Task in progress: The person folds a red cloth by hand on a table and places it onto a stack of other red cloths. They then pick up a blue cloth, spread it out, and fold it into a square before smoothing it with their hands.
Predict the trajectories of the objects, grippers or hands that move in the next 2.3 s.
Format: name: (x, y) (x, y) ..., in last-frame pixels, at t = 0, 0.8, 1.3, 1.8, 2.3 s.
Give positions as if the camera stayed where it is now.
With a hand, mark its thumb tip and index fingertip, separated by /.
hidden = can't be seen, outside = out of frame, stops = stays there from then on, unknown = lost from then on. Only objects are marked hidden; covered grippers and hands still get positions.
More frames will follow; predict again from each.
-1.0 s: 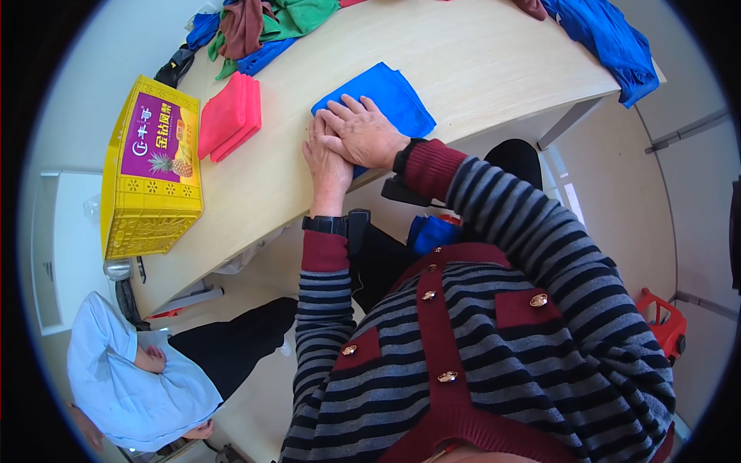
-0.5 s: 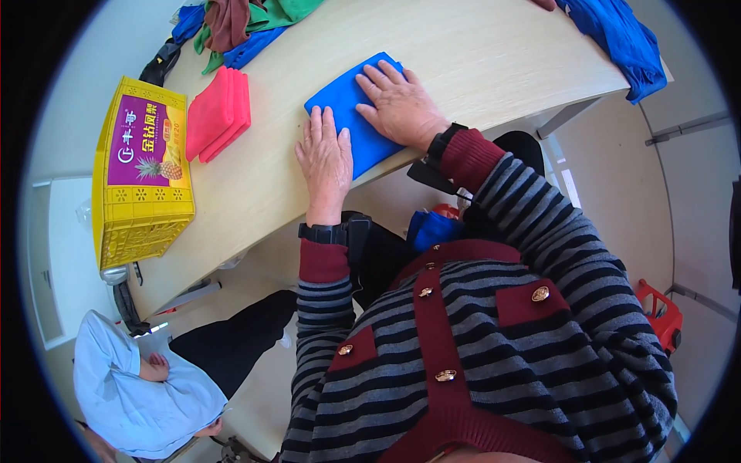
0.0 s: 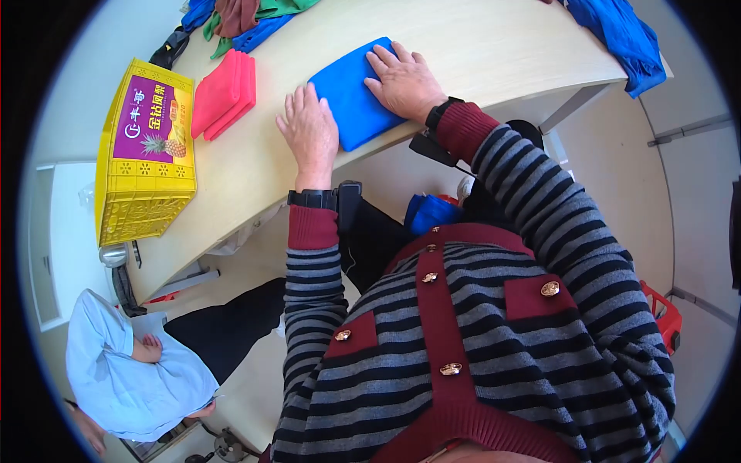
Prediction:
left hand: (331, 100)/(313, 84) (351, 91)/(325, 76) (349, 96)/(327, 78) unknown
right hand: (367, 79)/(373, 51) (374, 77)/(380, 51) (329, 102)/(329, 79) (359, 79)/(362, 54) (396, 71)/(399, 47)

